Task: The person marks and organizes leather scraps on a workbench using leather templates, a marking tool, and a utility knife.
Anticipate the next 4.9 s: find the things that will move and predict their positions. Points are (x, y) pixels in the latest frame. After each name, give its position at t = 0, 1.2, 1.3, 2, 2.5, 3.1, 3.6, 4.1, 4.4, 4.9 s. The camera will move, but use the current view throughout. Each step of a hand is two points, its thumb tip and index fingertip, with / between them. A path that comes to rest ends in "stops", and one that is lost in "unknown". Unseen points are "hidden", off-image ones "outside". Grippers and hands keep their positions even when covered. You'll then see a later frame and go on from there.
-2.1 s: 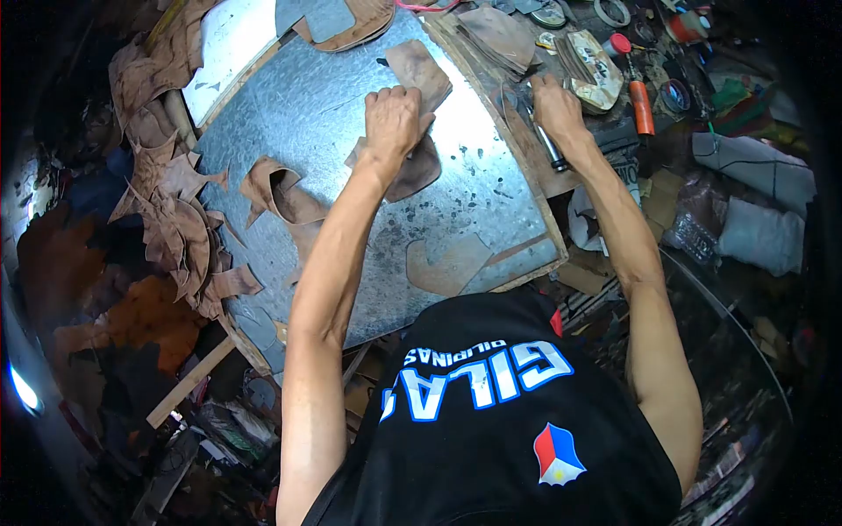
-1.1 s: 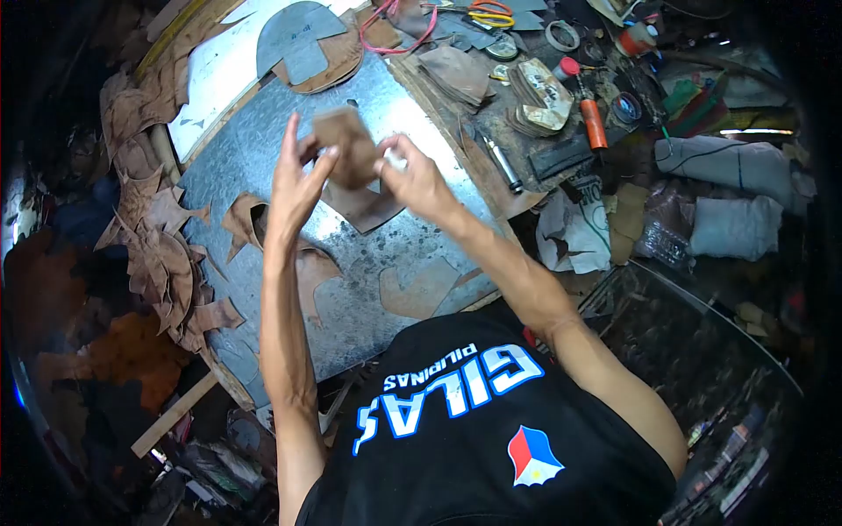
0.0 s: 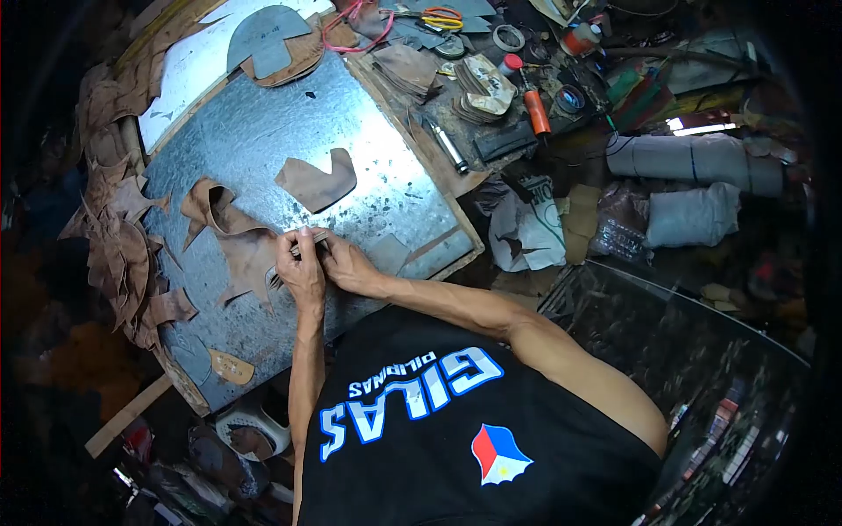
white marking pencil: (311, 237) (305, 232) (295, 239) (249, 327) (211, 332) (208, 344) (229, 349) (231, 358) (236, 349) (267, 370)
left hand: (302, 229)/(305, 238) (306, 240)/(314, 226) (295, 247)/(298, 231) (243, 325)/(259, 305) (209, 339)/(223, 323) (208, 351)/(209, 333) (227, 359)/(228, 342) (230, 378)/(229, 357) (238, 366)/(238, 348) (267, 380)/(271, 360)
right hand: (327, 253)/(315, 231) (320, 231)/(314, 231) (303, 243)/(305, 235) (245, 311)/(251, 313) (219, 337)/(208, 331) (212, 348)/(212, 339) (232, 353)/(236, 344) (239, 352)/(249, 352) (286, 409)/(290, 398) (273, 378)/(266, 371)

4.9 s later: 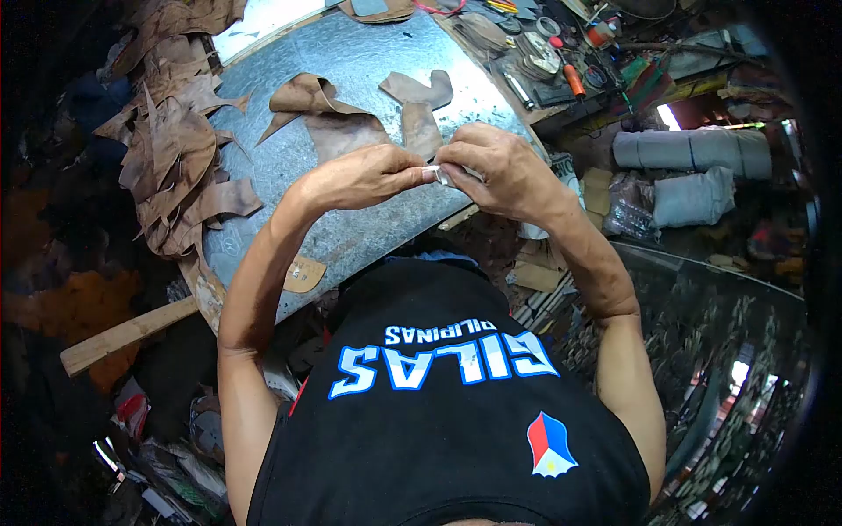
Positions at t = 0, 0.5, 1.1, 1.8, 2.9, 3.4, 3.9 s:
white marking pencil: (432, 171) (444, 211) (465, 192) (462, 195) (491, 180) (482, 178) (482, 173)
left hand: (434, 177)/(415, 185) (448, 213)/(432, 214) (468, 197)/(462, 195) (466, 197)/(456, 199) (502, 145)/(515, 166) (481, 180)/(473, 184) (472, 172)/(465, 190)
right hand: (448, 169)/(445, 158) (458, 212)/(450, 198) (468, 217)/(462, 221) (480, 233)/(481, 236) (496, 184)/(494, 171) (501, 180)/(495, 178) (493, 177)/(480, 170)

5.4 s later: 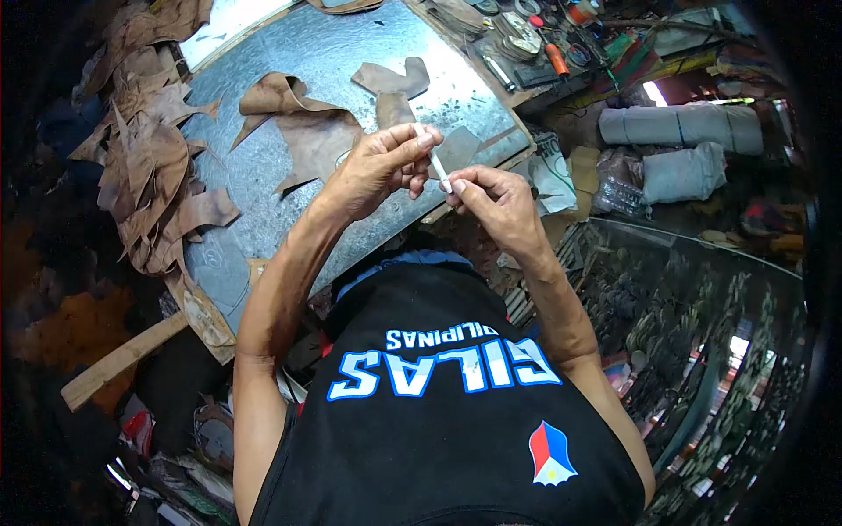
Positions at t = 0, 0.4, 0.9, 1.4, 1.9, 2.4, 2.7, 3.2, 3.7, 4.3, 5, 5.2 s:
white marking pencil: (434, 159) (427, 168) (425, 164) (423, 167) (423, 168) (422, 168) (426, 178) (424, 184) (404, 194) (372, 173) (366, 150) (378, 150)
left hand: (425, 135)/(438, 140) (427, 144)/(436, 154) (422, 141)/(432, 149) (427, 142)/(427, 162) (430, 145)/(426, 164) (429, 146)/(428, 162) (432, 157)/(432, 171) (430, 166)/(429, 178) (410, 179)/(415, 187) (367, 152)/(380, 158) (357, 155)/(358, 147) (362, 163)/(362, 163)
right hand: (456, 183)/(445, 185) (442, 190)/(434, 201) (442, 182)/(428, 194) (432, 185)/(425, 200) (433, 185)/(425, 202) (430, 190)/(425, 201) (432, 199)/(425, 211) (432, 207)/(425, 218) (410, 219)/(407, 228) (392, 191)/(380, 199) (396, 156)/(383, 151) (393, 162)/(378, 131)

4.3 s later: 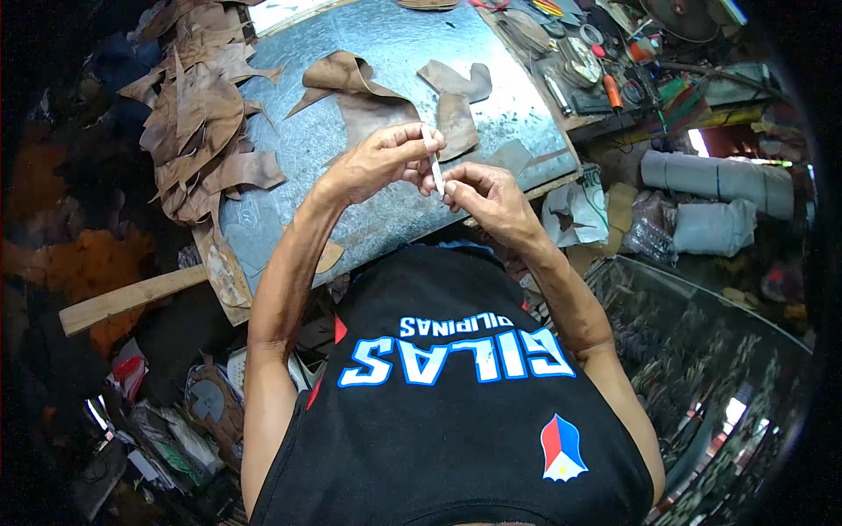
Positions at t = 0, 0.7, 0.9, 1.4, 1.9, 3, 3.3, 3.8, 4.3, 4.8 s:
white marking pencil: (434, 162) (429, 140) (441, 142) (447, 178) (430, 181) (520, 168) (524, 173) (507, 198) (440, 195) hidden
thin white peel-off strip: hidden hidden hidden hidden hidden (532, 161) (535, 173) (528, 179) (478, 182) (428, 188)
left hand: (434, 140)/(443, 149) (420, 143)/(422, 136) (423, 151)/(422, 152) (440, 170)/(448, 184) (425, 170)/(436, 183) (530, 159)/(523, 157) (543, 174)/(531, 170) (527, 167)/(525, 172) (456, 163)/(455, 175) (395, 167)/(391, 177)
right hand: (450, 183)/(436, 189) (457, 151)/(445, 145) (454, 156)/(444, 125) (444, 186)/(433, 159) (439, 178)/(433, 172) (539, 160)/(534, 166) (548, 171)/(542, 177) (544, 178)/(540, 184) (498, 184)/(498, 189) (458, 196)/(459, 202)

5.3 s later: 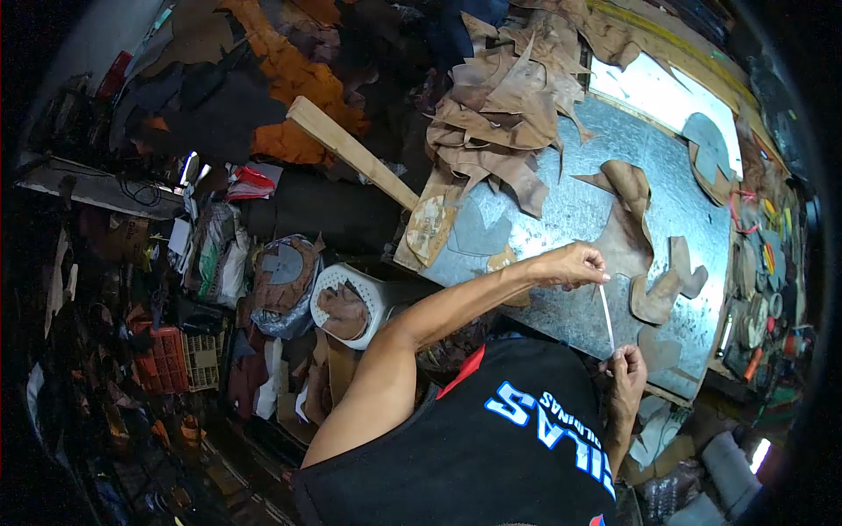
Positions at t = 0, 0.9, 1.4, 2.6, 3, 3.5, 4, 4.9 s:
white marking pencil: hidden (577, 269) (594, 263) (583, 253) (587, 245) (635, 313) (686, 355) (671, 320)
thin white peel-off strip: (606, 318) (604, 319) (613, 321) (610, 320) (603, 394) (621, 372) hidden hidden
left hand: (607, 279)/(595, 282) (606, 261)/(599, 269) (615, 256)/(601, 265) (614, 245)/(601, 254) (604, 226)/(602, 249) (637, 313)/(633, 320) (676, 318)/(670, 326) (648, 320)/(656, 297)
right hand: (617, 350)/(614, 355) (611, 367)/(606, 370) (620, 374)/(616, 377) (614, 387)/(611, 388) (618, 392)/(613, 393) (619, 378)/(633, 372) (685, 341)/(688, 330) (672, 318)/(675, 300)

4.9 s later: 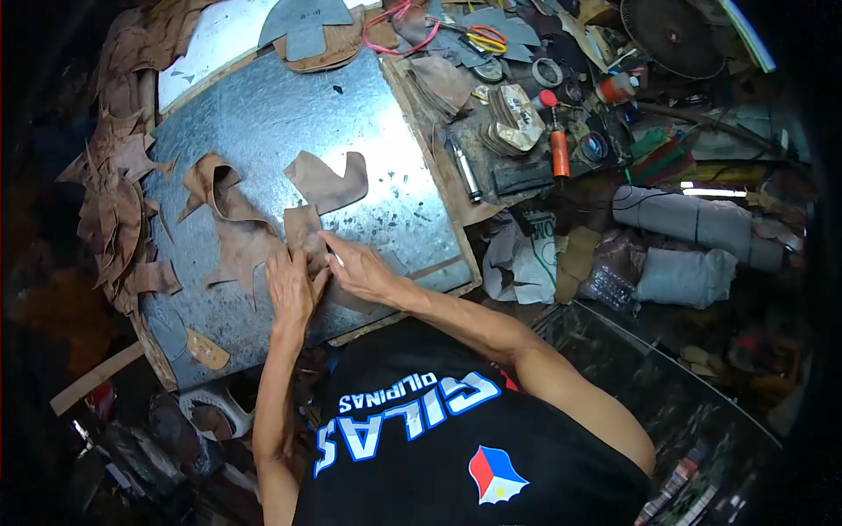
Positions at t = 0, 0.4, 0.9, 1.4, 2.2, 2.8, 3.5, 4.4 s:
white marking pencil: (335, 256) (339, 255) (350, 239) (343, 248) (400, 261) (364, 244) (336, 248) (330, 249)
brown L-shaped leather piece: (305, 237) (305, 238) (308, 235) (307, 244) (302, 256) (300, 242) (307, 238) (307, 244)
left hand: (321, 272)/(303, 252) (322, 270)/(307, 252) (325, 270)/(306, 257) (323, 271)/(309, 254) (350, 321)/(339, 303) (317, 273)/(311, 260) (315, 265)/(309, 250) (290, 253)/(290, 229)
right hand: (331, 257)/(326, 233) (334, 256)/(327, 229) (336, 243)/(332, 228) (335, 252)/(330, 242) (393, 259)/(379, 238) (351, 246)/(346, 235) (329, 254)/(330, 250) (325, 254)/(325, 251)

